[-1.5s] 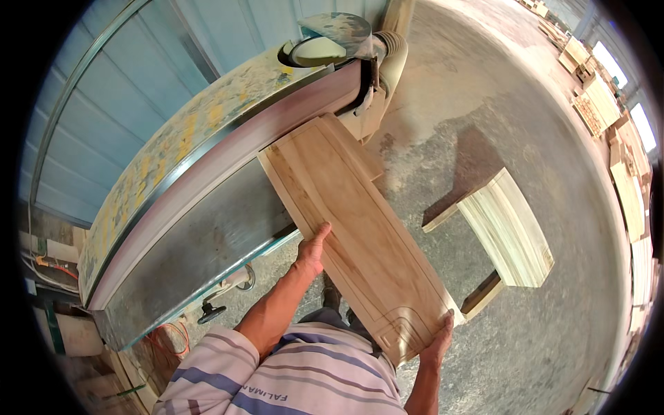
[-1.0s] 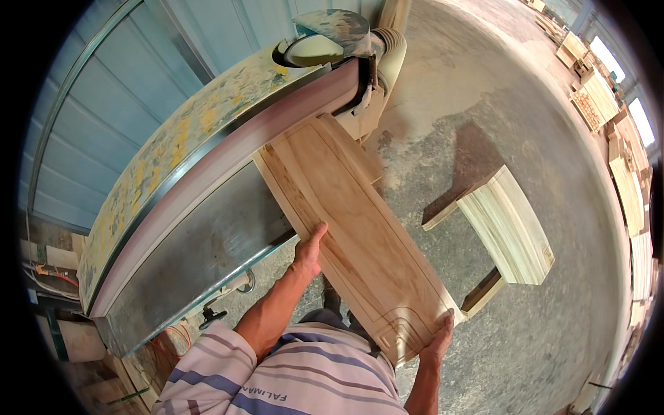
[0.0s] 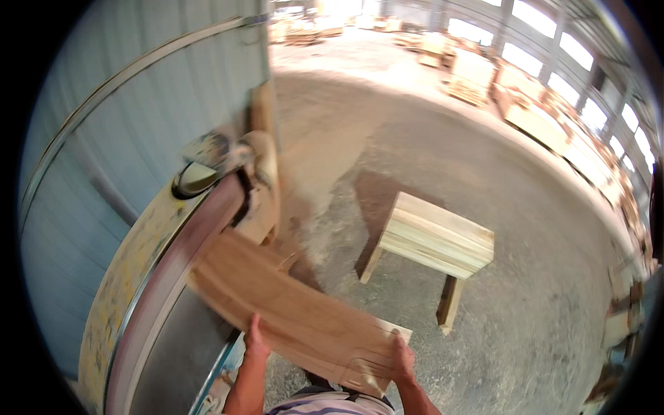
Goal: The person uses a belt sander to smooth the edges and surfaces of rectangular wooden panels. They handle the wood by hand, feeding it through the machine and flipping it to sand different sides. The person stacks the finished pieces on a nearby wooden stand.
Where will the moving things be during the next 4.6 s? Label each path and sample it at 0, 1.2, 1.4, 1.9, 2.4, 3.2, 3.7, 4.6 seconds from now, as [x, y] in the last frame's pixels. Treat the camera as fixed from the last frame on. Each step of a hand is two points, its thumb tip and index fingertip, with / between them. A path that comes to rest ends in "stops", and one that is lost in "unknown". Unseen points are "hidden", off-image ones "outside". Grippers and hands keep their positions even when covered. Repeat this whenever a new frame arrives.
carved rectangular wooden panel: [294, 311] [291, 172] [391, 204] [383, 344] [322, 331] [298, 325] [294, 314] [285, 312]
left hand: [254, 315]/[259, 313] [228, 248]/[232, 228] [272, 268]/[266, 255] [368, 340]/[356, 319] [345, 322]/[332, 307] [262, 336]/[257, 338] [267, 319]/[269, 321] [256, 312]/[263, 316]
right hand: [400, 337]/[390, 337] [444, 333]/[438, 328] [538, 337]/[536, 318] [514, 342]/[512, 328] [459, 344]/[450, 333] [424, 335]/[413, 333] [414, 330]/[402, 330] [401, 328]/[391, 327]

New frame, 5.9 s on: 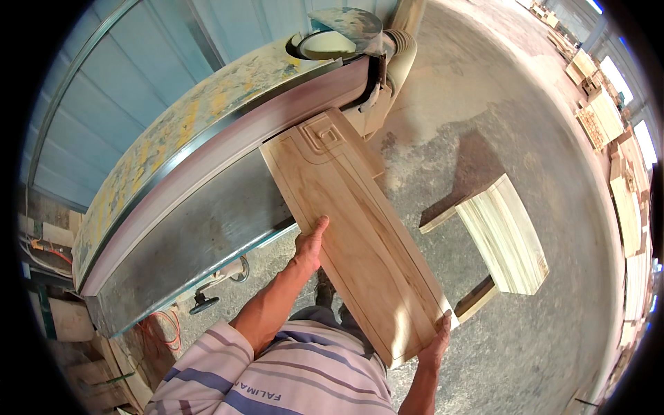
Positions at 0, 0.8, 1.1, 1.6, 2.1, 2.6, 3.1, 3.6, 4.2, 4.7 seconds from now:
carved rectangular wooden panel: [355, 230] [353, 235] [354, 235] [355, 233] [361, 231] [433, 205] [395, 284] [405, 294] [408, 255] [356, 208]
left hand: [326, 220]/[322, 223] [312, 211]/[319, 214] [311, 212]/[318, 216] [312, 210]/[320, 213] [317, 207]/[324, 205] [377, 245]/[375, 221] [342, 281]/[348, 263] [356, 286]/[357, 274] [367, 269]/[366, 253] [288, 208]/[306, 189]
right hand: [453, 316]/[439, 307] [443, 313]/[432, 310] [438, 314]/[426, 311] [441, 313]/[428, 307] [451, 317]/[439, 308] [452, 298]/[438, 294] [488, 315]/[461, 291] [483, 321]/[494, 309] [472, 324]/[482, 317] [470, 326]/[461, 314]

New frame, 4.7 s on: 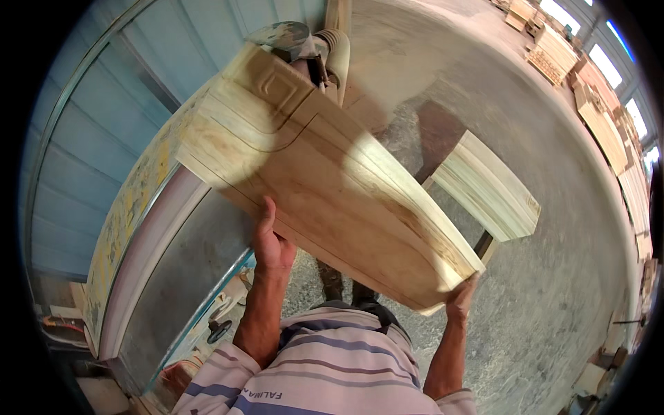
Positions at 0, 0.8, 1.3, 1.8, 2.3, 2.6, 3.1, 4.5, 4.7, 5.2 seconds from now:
carved rectangular wooden panel: [330, 192] [348, 227] [340, 219] [334, 214] [335, 214] [336, 214] [335, 215] [340, 221] [344, 217] [336, 144]
left hand: [266, 200]/[279, 184] [301, 210]/[307, 210] [308, 212]/[309, 215] [303, 207]/[304, 212] [303, 207]/[304, 211] [303, 207]/[303, 211] [303, 209]/[303, 214] [298, 210]/[300, 212] [300, 206]/[304, 207] [273, 160]/[285, 146]
right hand: [477, 277]/[464, 269] [464, 281]/[453, 274] [452, 273]/[437, 268] [448, 271]/[437, 268] [449, 270]/[437, 266] [449, 268]/[438, 264] [449, 271]/[440, 267] [443, 273]/[430, 271] [445, 274]/[431, 272] [456, 273]/[439, 262]

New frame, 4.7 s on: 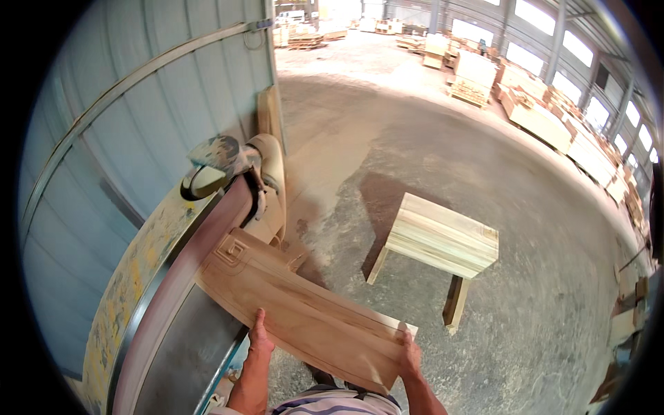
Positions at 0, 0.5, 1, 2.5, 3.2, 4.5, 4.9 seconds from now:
carved rectangular wooden panel: [303, 311] [274, 255] [332, 279] [350, 336] [272, 271] [301, 317] [293, 313]
left hand: [262, 310]/[267, 310] [223, 282]/[232, 266] [289, 297]/[283, 278] [317, 355]/[313, 343] [247, 309]/[244, 291] [275, 321]/[281, 320] [266, 313]/[272, 314]
right hand: [412, 334]/[398, 335] [423, 328]/[405, 324] [407, 318]/[395, 317] [385, 343]/[397, 321] [416, 341]/[414, 343] [423, 331]/[417, 340] [416, 330]/[403, 328]

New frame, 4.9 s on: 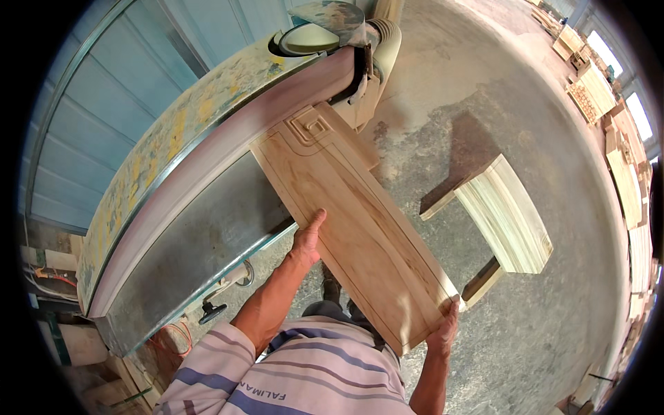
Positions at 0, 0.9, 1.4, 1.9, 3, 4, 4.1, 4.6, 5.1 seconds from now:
carved rectangular wooden panel: [353, 222] [364, 235] [426, 164] [490, 222] [528, 230] [534, 219] [532, 215] [525, 218] [516, 216]
left hand: [324, 211]/[326, 212] [321, 211]/[331, 210] [393, 211]/[393, 191] [488, 86]/[468, 66] [501, 103]/[496, 107] [480, 136]/[471, 138] [482, 138]/[474, 141] [484, 152]/[476, 153] [485, 160]/[474, 159]
right hand: [460, 304]/[448, 293] [462, 310]/[446, 303] [449, 331]/[442, 310] [468, 345]/[464, 327] [531, 328]/[518, 327] [569, 278]/[562, 280] [569, 276]/[562, 280] [561, 276]/[555, 281] [553, 272]/[546, 276]

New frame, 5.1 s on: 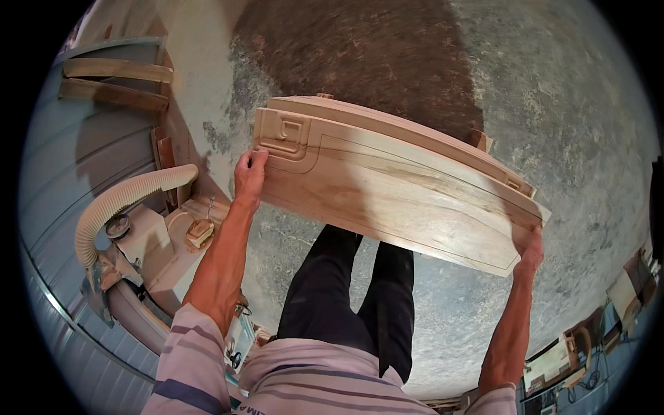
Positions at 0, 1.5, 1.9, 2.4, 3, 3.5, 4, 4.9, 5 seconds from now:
carved rectangular wooden panel: [394, 192] [409, 187] [413, 185] [413, 185] [412, 184] [404, 180] [393, 162] [357, 157] [358, 157]
left hand: [264, 151]/[261, 151] [256, 149]/[249, 147] [260, 165]/[255, 167] [257, 166]/[253, 166] [260, 163]/[254, 165] [258, 167]/[254, 168] [280, 181]/[278, 185] [315, 183]/[318, 189] [314, 184]/[316, 191]
right hand: [540, 229]/[533, 224] [516, 214]/[513, 214] [513, 214]/[508, 216] [512, 214]/[512, 217] [501, 243]/[490, 241] [496, 238]/[487, 241] [482, 166]/[493, 152] [362, 127]/[371, 102] [380, 140]/[394, 109]

